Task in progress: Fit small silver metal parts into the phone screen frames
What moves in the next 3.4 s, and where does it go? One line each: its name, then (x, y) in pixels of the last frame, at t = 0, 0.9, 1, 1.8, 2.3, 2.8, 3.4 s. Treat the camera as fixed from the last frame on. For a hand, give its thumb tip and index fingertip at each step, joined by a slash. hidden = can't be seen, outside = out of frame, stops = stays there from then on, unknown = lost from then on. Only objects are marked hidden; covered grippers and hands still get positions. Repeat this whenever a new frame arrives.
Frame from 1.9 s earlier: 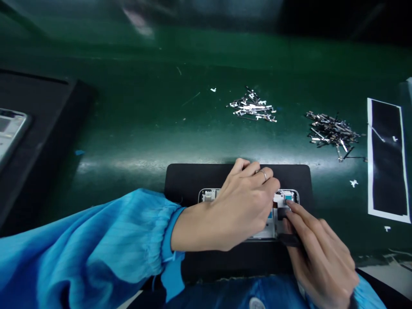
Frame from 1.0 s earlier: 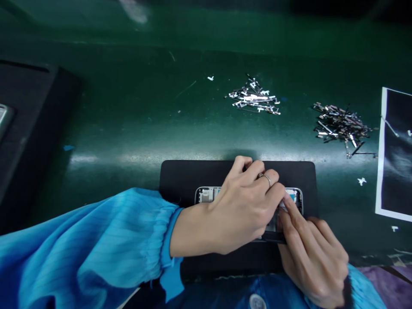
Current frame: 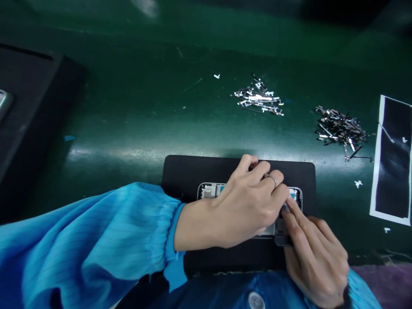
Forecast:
black tweezers: (283, 240) (280, 232) (281, 232) (282, 231) (286, 231) (288, 230) (274, 228)
left hand: (275, 191)/(270, 199) (271, 194)/(270, 198) (271, 193)/(269, 199) (276, 187)/(272, 193) (272, 180)/(266, 195) (260, 185)/(266, 188) (261, 178)/(258, 188)
right hand: (291, 231)/(281, 216) (291, 226)/(281, 208) (290, 226)/(280, 207) (290, 223)/(280, 207) (294, 224)/(281, 206) (295, 225)/(280, 205) (282, 220)/(270, 201)

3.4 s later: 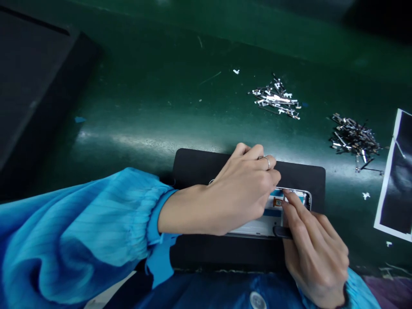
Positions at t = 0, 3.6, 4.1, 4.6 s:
black tweezers: (283, 232) outside outside (403, 225)
right hand: (291, 225)/(280, 204) outside outside (402, 216)/(400, 208)

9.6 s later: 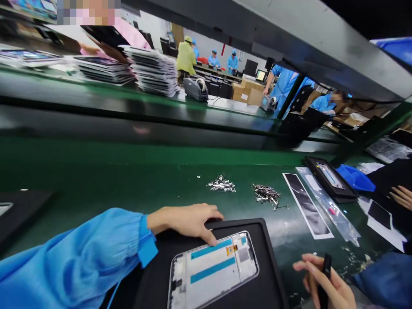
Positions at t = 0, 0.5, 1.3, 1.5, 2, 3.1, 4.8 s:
black tweezers: (325, 279) (299, 242) (270, 202) (269, 203) (282, 191) (283, 207) (284, 254)
phone screen frame: (214, 270) (214, 266) (216, 261) stops
thin silver metal strip: hidden hidden hidden hidden (273, 194) (266, 208) (264, 248)
left hand: (216, 247)/(226, 223) (193, 248)/(200, 223) (245, 203)/(241, 205) (245, 203)/(242, 206) (246, 205)/(242, 207) (263, 213)/(264, 210) (262, 243)/(256, 252)
right hand: (310, 266)/(304, 258) (288, 231)/(288, 228) (263, 201)/(264, 203) (267, 203)/(267, 206) (273, 193)/(275, 195) (273, 200)/(274, 204) (270, 254)/(268, 267)

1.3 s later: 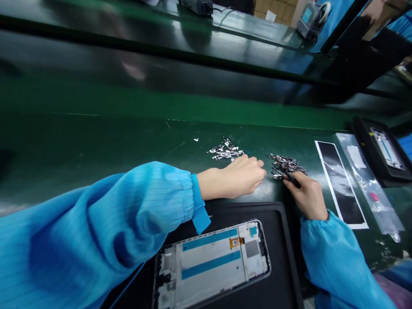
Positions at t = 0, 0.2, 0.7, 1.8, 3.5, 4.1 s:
black tweezers: (293, 180) (292, 181) (319, 172) (339, 219) outside (329, 306)
thin silver metal strip: hidden hidden (302, 174) (302, 212) outside (275, 294)
left hand: (259, 180)/(254, 180) (260, 181)/(255, 182) (262, 184)/(255, 184) (296, 221)/(297, 215) outside outside
right hand: (283, 178)/(284, 179) (289, 181)/(287, 184) (304, 173)/(305, 176) (320, 203)/(317, 206) outside (292, 294)/(284, 300)

